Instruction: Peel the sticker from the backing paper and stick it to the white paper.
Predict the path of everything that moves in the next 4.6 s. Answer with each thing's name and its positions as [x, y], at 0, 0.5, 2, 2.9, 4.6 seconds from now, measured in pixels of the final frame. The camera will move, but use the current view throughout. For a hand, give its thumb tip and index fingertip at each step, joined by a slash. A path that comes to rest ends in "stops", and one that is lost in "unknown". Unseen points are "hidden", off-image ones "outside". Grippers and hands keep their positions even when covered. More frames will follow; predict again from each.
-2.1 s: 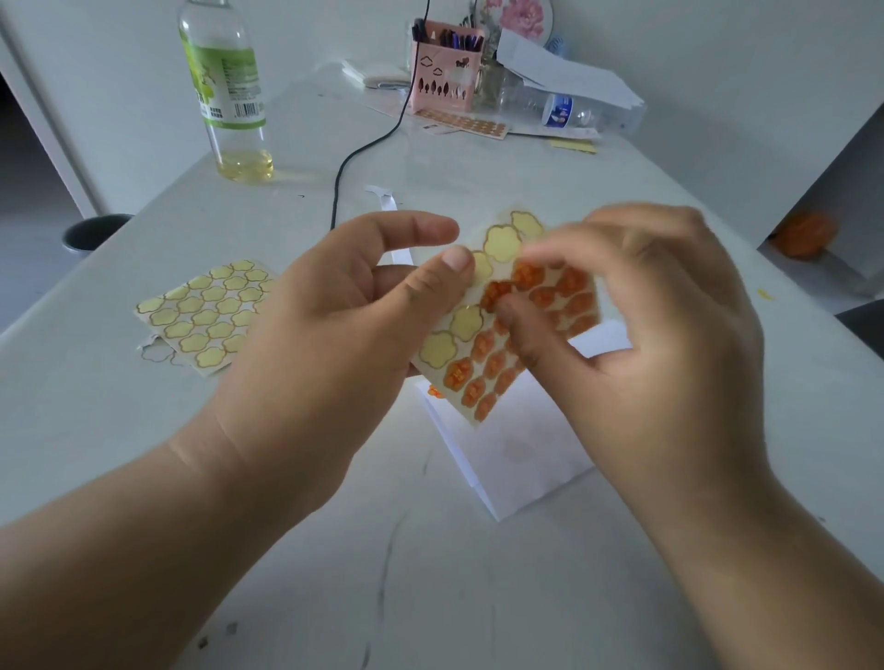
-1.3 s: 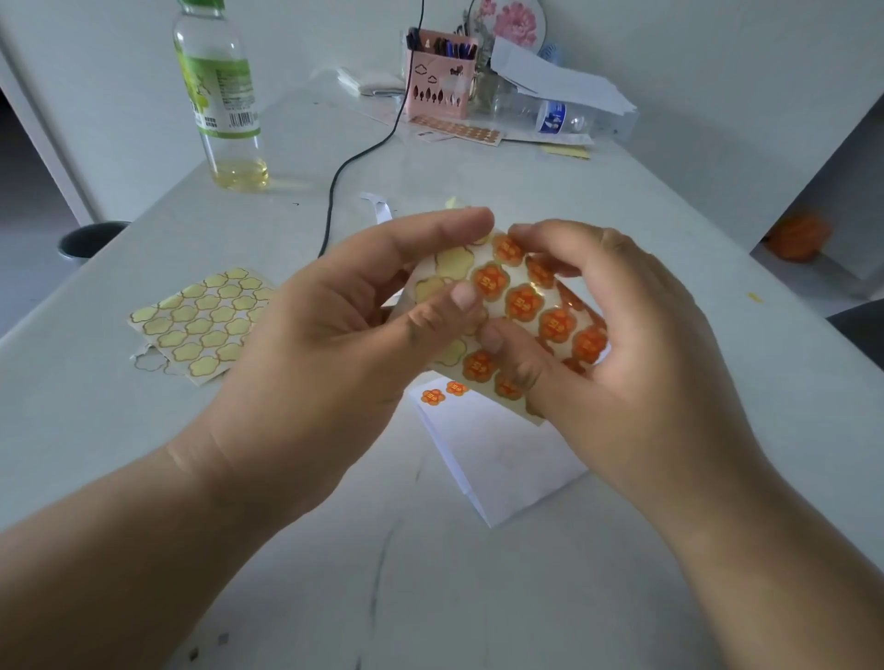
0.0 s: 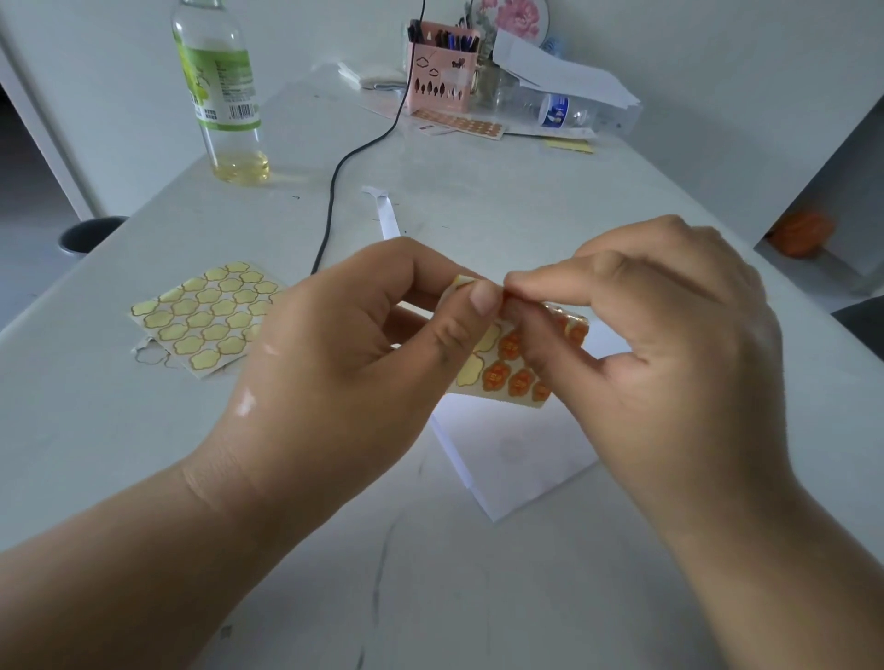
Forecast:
sheet of orange flower stickers: [508, 345] [504, 360] [464, 311] [499, 349] [490, 360]
orange flower sticker: [506, 293] [500, 303] [573, 349] hidden [578, 345]
orange flower sticker: hidden hidden hidden [503, 310] [509, 289]
left hand: [496, 278]/[493, 317] [479, 270]/[483, 304] [424, 229]/[434, 251] [487, 285]/[495, 272] [494, 275]/[491, 301]
right hand: [532, 284]/[527, 280] [542, 289]/[528, 298] [576, 341]/[584, 317] [478, 335]/[486, 322] [524, 282]/[527, 282]

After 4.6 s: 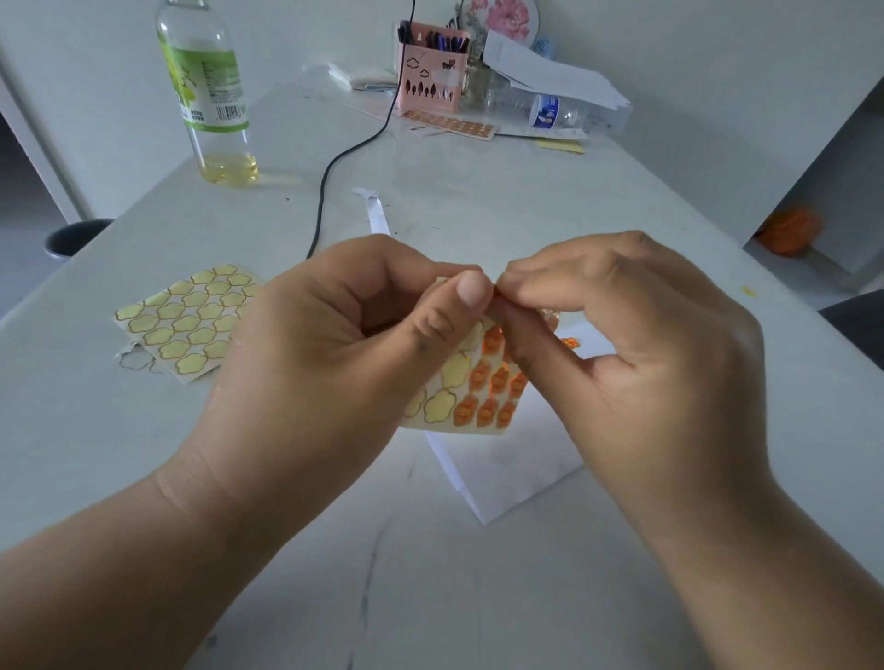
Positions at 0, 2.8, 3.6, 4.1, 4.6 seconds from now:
sheet of orange flower stickers: [477, 362] [395, 301] [399, 304] [415, 314] [427, 299]
orange flower sticker: [496, 290] [580, 323] [581, 347] [585, 336] [585, 336]
left hand: [478, 276]/[476, 302] [396, 268]/[391, 279] [397, 268]/[387, 293] [409, 292]/[410, 294] [449, 301]/[455, 268]
right hand: [510, 283]/[513, 283] [596, 329]/[595, 332] [590, 343]/[585, 361] [582, 251]/[572, 220] [500, 305]/[504, 250]

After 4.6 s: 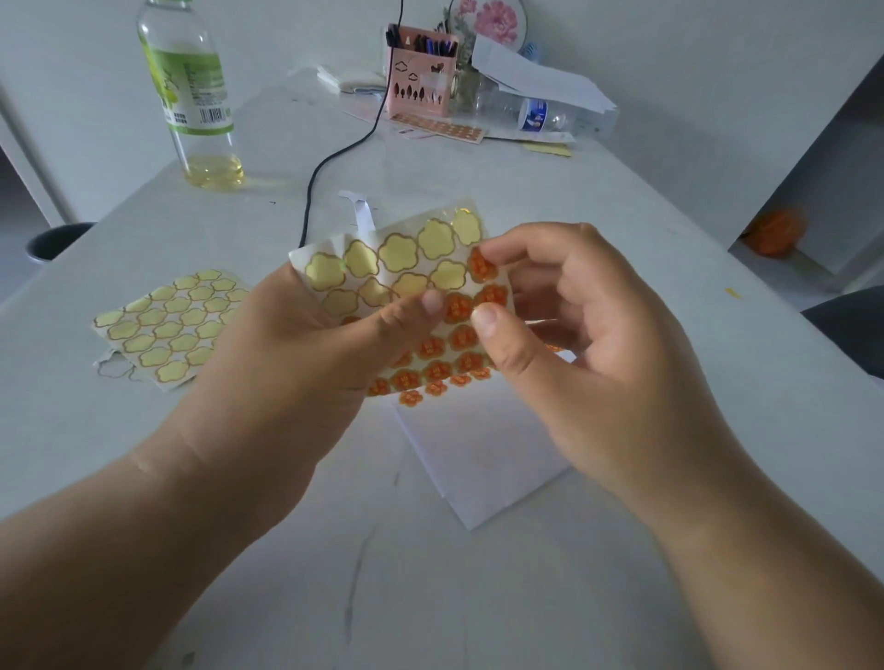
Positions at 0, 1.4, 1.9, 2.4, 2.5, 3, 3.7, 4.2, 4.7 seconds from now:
sheet of orange flower stickers: [412, 304] hidden hidden [349, 281] [362, 275] [378, 284] [437, 292] [475, 300] [457, 283]
orange flower sticker: [481, 265] [443, 381] [418, 410] [417, 429] [418, 427] [421, 421] [425, 413] stops
orange flower sticker: hidden hidden hidden hidden hidden hidden hidden [466, 275] [471, 292]
right hand: [485, 310]/[488, 255] [465, 372]/[466, 379] [435, 407]/[428, 411] [433, 441]/[439, 455] [453, 464]/[456, 473] [446, 451]/[463, 472] [440, 336]/[440, 255] [481, 306]/[479, 257] [484, 299]/[481, 277]

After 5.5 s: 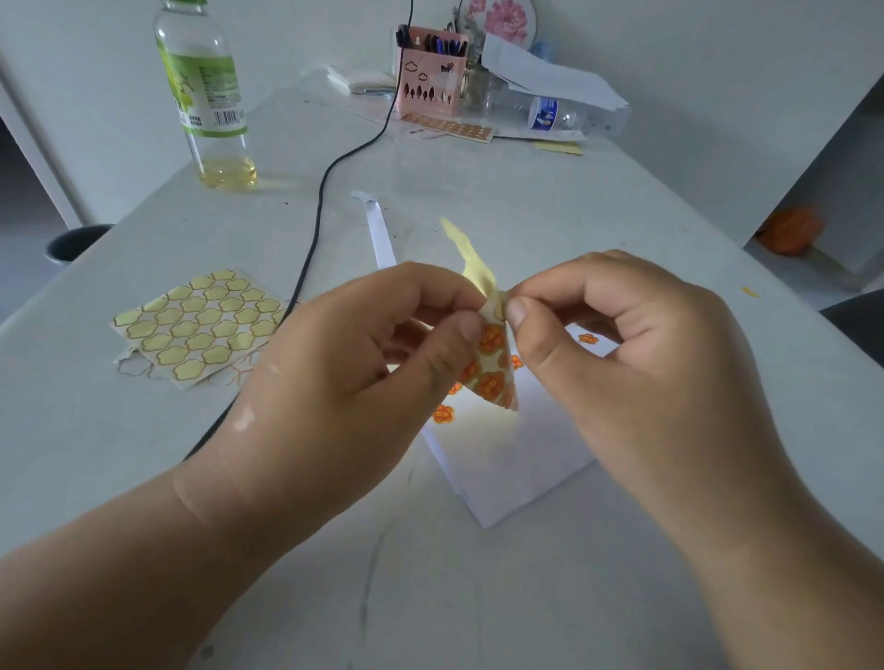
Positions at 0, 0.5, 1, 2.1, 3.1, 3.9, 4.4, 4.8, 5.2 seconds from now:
sheet of orange flower stickers: [483, 321] [436, 334] [395, 295] [422, 274] [479, 311] [475, 312] [488, 325] [425, 297] [423, 258]
orange flower sticker: [506, 300] [490, 335] [463, 393] hidden hidden [472, 403] stops
orange flower sticker: hidden hidden hidden hidden [502, 299] [496, 303] [508, 308] [497, 350] [492, 365]
left hand: [477, 318]/[490, 332] [382, 302]/[401, 302] [346, 310]/[366, 296] [351, 281]/[370, 286] [466, 328]/[494, 298] [478, 312]/[450, 245] [478, 320]/[453, 246] [393, 286]/[395, 279] [390, 261]/[332, 222]
right hand: [519, 310]/[506, 325] [514, 330]/[500, 335] [481, 405]/[475, 404] [465, 464]/[491, 448] [505, 304]/[506, 265] [509, 320]/[482, 293] [520, 305]/[504, 327] [517, 346]/[515, 359] [508, 377]/[499, 376]

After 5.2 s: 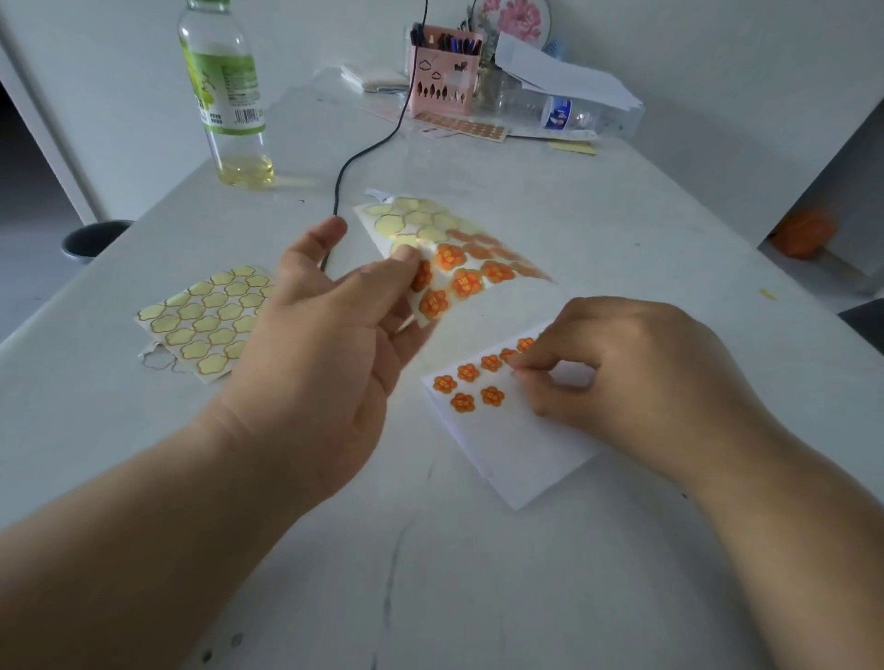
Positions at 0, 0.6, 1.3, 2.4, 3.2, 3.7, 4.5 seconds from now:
sheet of orange flower stickers: [445, 256] [496, 307] [479, 301] [487, 300] [492, 309] [435, 294] [434, 297]
orange flower sticker: [512, 363] [503, 378] [513, 402] [528, 402] stops
orange flower sticker: hidden hidden hidden [527, 325] [534, 316] [551, 350] [542, 404]
left hand: [413, 259]/[355, 219] [443, 308]/[378, 264] [435, 304]/[426, 277] [503, 322]/[522, 324] [501, 318]/[514, 319] [421, 291]/[430, 284] [422, 288]/[437, 281]
right hand: [527, 376]/[518, 375] [510, 398]/[499, 386] [517, 399]/[486, 395] [540, 324]/[518, 322] [549, 310]/[530, 312] [558, 358]/[559, 362] [549, 409]/[525, 396]

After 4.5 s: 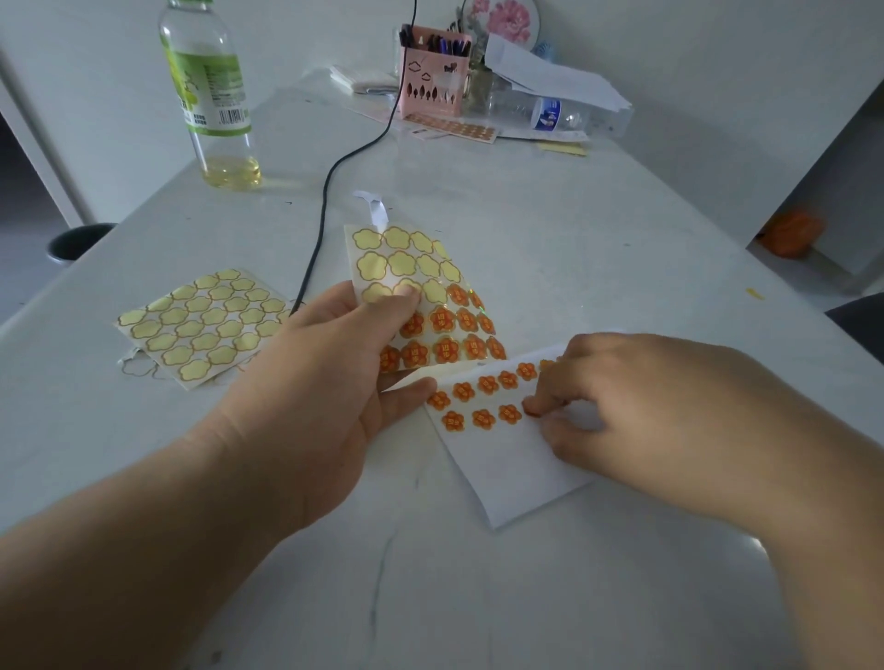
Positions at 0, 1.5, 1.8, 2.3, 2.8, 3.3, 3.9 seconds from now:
sheet of orange flower stickers: [421, 300] [451, 323] [454, 332] [463, 335] [434, 264] [452, 285] [451, 288]
orange flower sticker: hidden [512, 341] [516, 344] [522, 339] [623, 260] [553, 365] [546, 401]
left hand: [408, 291]/[424, 284] [480, 357]/[507, 339] [473, 368]/[514, 349] [472, 366]/[502, 351] [450, 269]/[473, 262] [451, 303]/[446, 289] [445, 296]/[440, 283]
right hand: [538, 412]/[514, 399] [516, 347]/[502, 331] [518, 362]/[487, 344] [529, 340]/[497, 333] [636, 259]/[608, 266] [564, 373]/[555, 378] [550, 405]/[537, 400]

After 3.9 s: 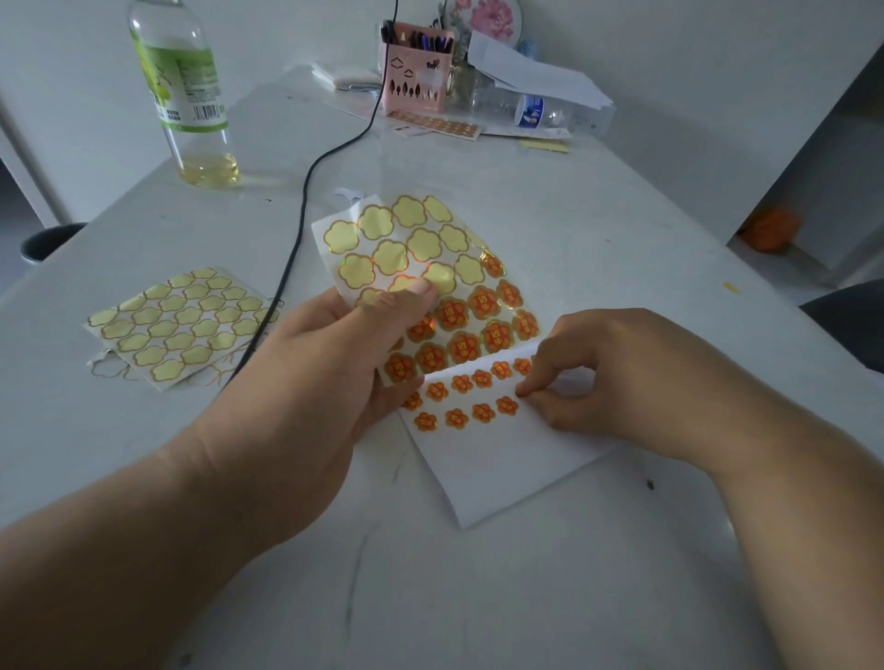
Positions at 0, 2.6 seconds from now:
sheet of orange flower stickers: [425, 283] [420, 312]
left hand: [417, 291]/[417, 279] [406, 307]/[428, 304]
right hand: [528, 400]/[515, 395] [597, 268]/[572, 279]

